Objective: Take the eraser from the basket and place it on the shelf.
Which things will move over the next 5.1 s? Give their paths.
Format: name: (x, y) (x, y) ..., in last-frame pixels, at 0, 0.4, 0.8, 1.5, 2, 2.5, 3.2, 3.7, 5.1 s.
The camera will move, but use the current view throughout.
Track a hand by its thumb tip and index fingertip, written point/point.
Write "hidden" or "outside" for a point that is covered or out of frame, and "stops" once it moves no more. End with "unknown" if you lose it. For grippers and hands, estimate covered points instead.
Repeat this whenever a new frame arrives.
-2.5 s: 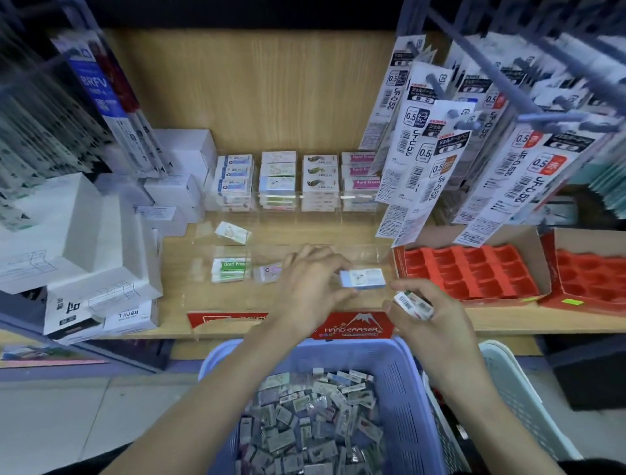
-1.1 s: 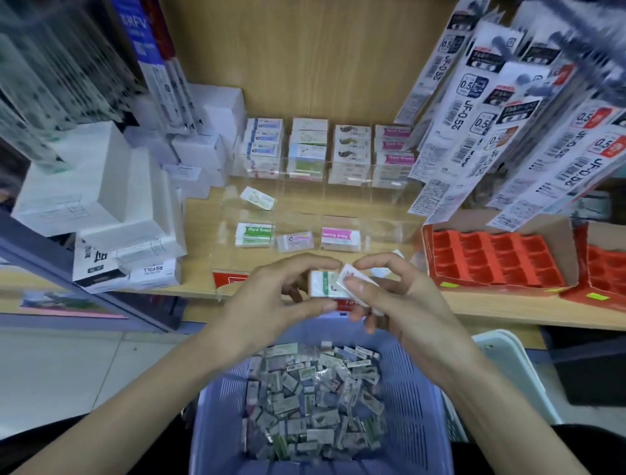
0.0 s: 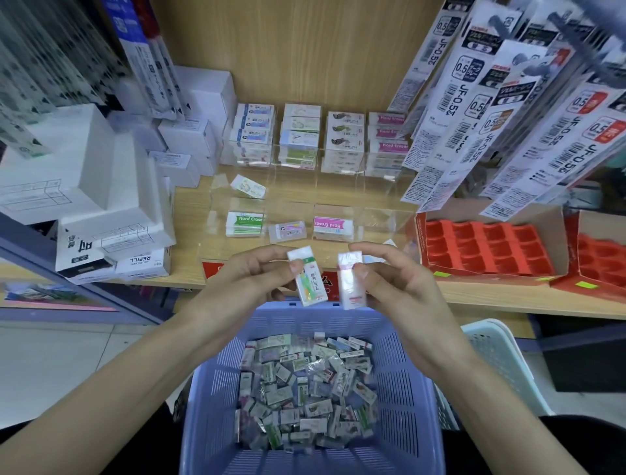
white eraser with pink band: (351, 279) (343, 277) (336, 266) (324, 239) (289, 171) (285, 179) (291, 177) stops
white eraser with green band: (308, 275) (311, 290) (304, 268) (253, 230) (219, 188) (226, 188) (285, 180) (284, 190) (285, 177)
left hand: (300, 269)/(313, 266) (304, 273)/(314, 272) (300, 264)/(309, 250) (236, 229)/(237, 219) (204, 194)/(202, 183) (213, 196)/(212, 185) (241, 195)/(240, 187) (220, 192)/(234, 190) (288, 237)/(296, 234)
right hand: (351, 269)/(345, 249) (325, 289)/(338, 274) (334, 284)/(346, 237) (335, 254)/(335, 235) (311, 179)/(297, 168) (309, 182)/(299, 186) (298, 201)/(304, 183) (313, 190)/(307, 191) (368, 237)/(373, 212)

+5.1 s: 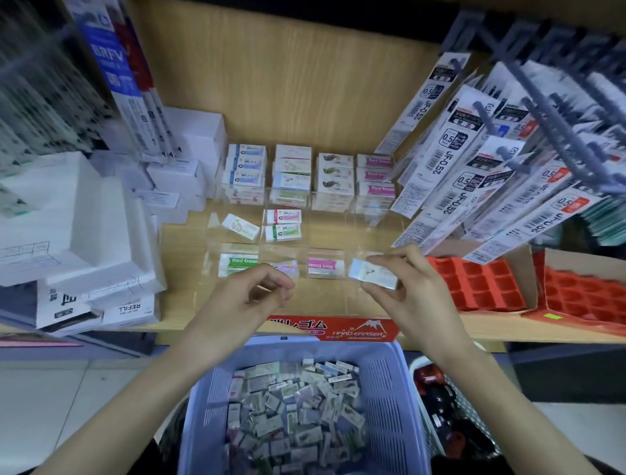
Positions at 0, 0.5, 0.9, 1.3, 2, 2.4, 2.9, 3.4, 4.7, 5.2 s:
pale blue sleeved eraser: (373, 274) (233, 218) (224, 227) (231, 223) (231, 238) (230, 225) (235, 226) (232, 232) (240, 230) (240, 230)
pale green sleeved eraser: (241, 226) hidden hidden hidden (233, 223) (233, 212) (239, 211) stops
left hand: (287, 291)/(296, 290) (202, 264)/(209, 265) (180, 262)/(187, 262) (190, 260)/(200, 260) (196, 255)/(206, 255) (199, 252)/(210, 252) (197, 253)/(212, 254) (201, 252)/(210, 254) (259, 414)/(259, 399) (264, 431)/(251, 406)
right hand: (363, 285)/(366, 260) (225, 222)/(240, 212) (212, 230)/(230, 214) (221, 226)/(236, 212) (222, 231)/(242, 229) (233, 225)/(241, 222) (246, 221)/(241, 209) (234, 226)/(235, 214) (322, 417)/(322, 401) (316, 413)/(326, 377)

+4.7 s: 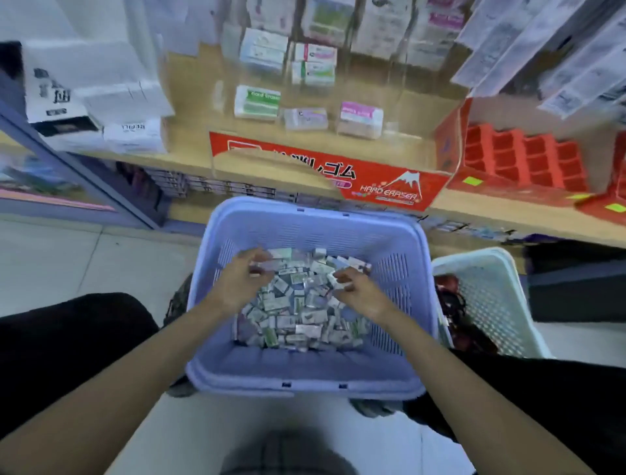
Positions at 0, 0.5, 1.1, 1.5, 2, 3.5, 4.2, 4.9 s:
white eraser with brown picture: hidden hidden hidden hidden hidden (362, 156) (393, 132) (377, 45)
white eraser with brown picture: hidden hidden hidden hidden hidden (313, 175) (324, 142) (325, 24)
pale blue sleeved eraser: hidden hidden hidden hidden hidden (269, 130) (312, 123) (310, 11)
left hand: (269, 275)/(271, 263) (272, 303)/(260, 282) (260, 312)/(258, 304) (275, 295)/(272, 288) (348, 213)/(350, 210) (306, 122)/(322, 138) (388, 162)/(384, 93) (372, 51)/(371, 22)
right hand: (333, 291)/(333, 280) (323, 298)/(336, 269) (327, 296)/(337, 274) (329, 281)/(338, 263) (311, 251)/(322, 193) (338, 177)/(366, 130) (407, 139)/(410, 110) (379, 82)/(376, 35)

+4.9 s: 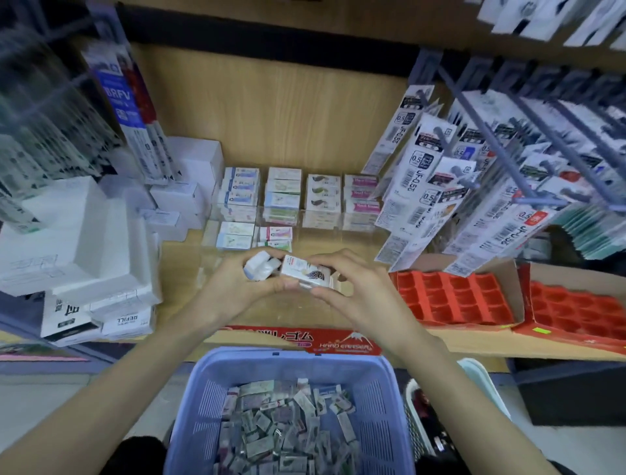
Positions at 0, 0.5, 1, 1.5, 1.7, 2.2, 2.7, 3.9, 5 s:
white eraser with brown picture: (306, 271) (316, 231) (312, 240) (315, 233) (315, 233) (315, 233) (315, 233) hidden hidden
white eraser with brown picture: (267, 269) (246, 246) (240, 247) (238, 242) (240, 242) (278, 282) (299, 274) (316, 230) (314, 231)
pale blue sleeved eraser: (256, 263) (234, 244) (227, 245) (224, 239) (227, 241) (247, 278) (253, 275) (257, 246) (269, 271)
left hand: (301, 281)/(299, 262) (272, 245)/(271, 233) (267, 245)/(265, 236) (268, 245)/(266, 234) (268, 254)/(264, 236) (294, 282)/(299, 261) (285, 273)/(294, 270) (274, 253)/(263, 248) (245, 267)/(253, 269)
right hand: (312, 291)/(306, 260) (324, 237)/(324, 218) (335, 249)/(327, 245) (301, 237)/(314, 272) (300, 237)/(301, 260) (285, 311)/(286, 275) (307, 293)/(308, 271) (318, 237)/(333, 226) (279, 267)/(265, 254)

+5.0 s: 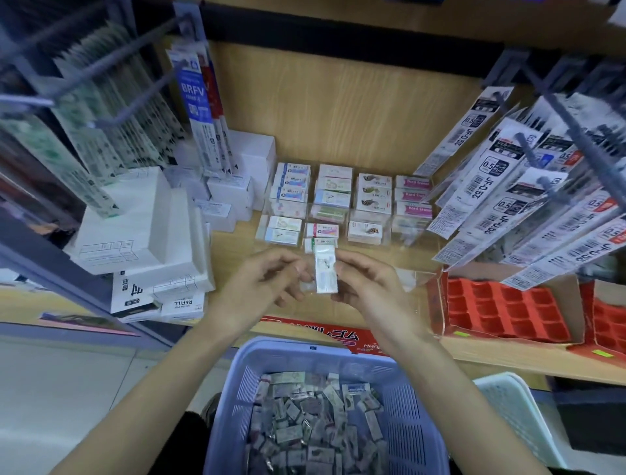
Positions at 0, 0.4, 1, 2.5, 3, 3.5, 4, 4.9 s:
pale blue sleeved eraser: (326, 268) (293, 261) (272, 239) hidden hidden hidden (280, 254) (280, 254)
pale green sleeved eraser: hidden hidden hidden (287, 377) (295, 383) (305, 391) (318, 401) (406, 360)
pair of blue-and-white erasers: hidden hidden hidden hidden hidden hidden (298, 403) (352, 388)
left hand: (303, 263)/(311, 265) (276, 246)/(280, 244) (239, 233)/(243, 233) (246, 408)/(227, 372) (248, 408)/(229, 372) (248, 407)/(228, 372) (250, 410)/(229, 373) (359, 377)/(354, 351)
right hand: (334, 264)/(321, 251) (294, 273)/(298, 251) (280, 241)/(284, 227) (286, 401)/(313, 375) (274, 405)/(283, 373) (268, 419)/(276, 393) (295, 413)/(299, 415) (366, 369)/(352, 346)

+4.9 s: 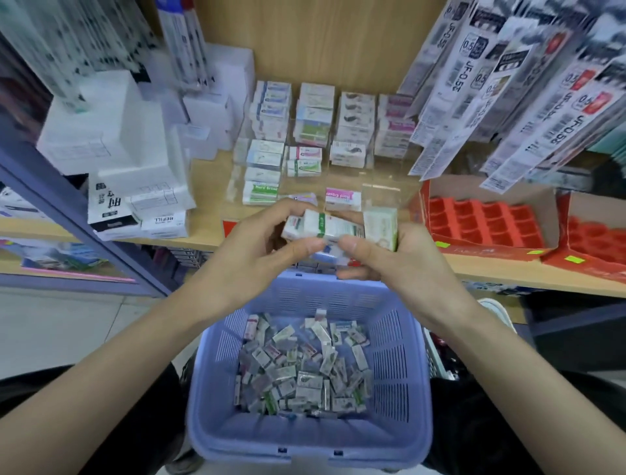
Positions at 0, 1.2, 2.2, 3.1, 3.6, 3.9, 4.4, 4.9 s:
white eraser with green band: (323, 227) (358, 210) (324, 163) (295, 139) (295, 139) (295, 139) hidden hidden
pale green sleeved eraser: (380, 227) (395, 213) (360, 179) (322, 149) (320, 163) (331, 173) (265, 133) (255, 149)
pair of blue-and-white erasers: (328, 253) (321, 269) (279, 217) (260, 171) (265, 180) (256, 183) (213, 164) (200, 145)
left hand: (333, 233)/(330, 219) (337, 219)/(333, 232) (277, 178)/(283, 200) (252, 151)/(260, 159) (257, 161)/(259, 159) (248, 167)/(249, 163) (203, 148)/(205, 145) (198, 142)/(195, 130)
right hand: (341, 233)/(328, 217) (377, 208)/(368, 202) (331, 182)/(334, 158) (318, 157)/(318, 143) (319, 173)/(318, 152) (333, 171)/(333, 163) (262, 131)/(264, 124) (274, 157)/(265, 160)

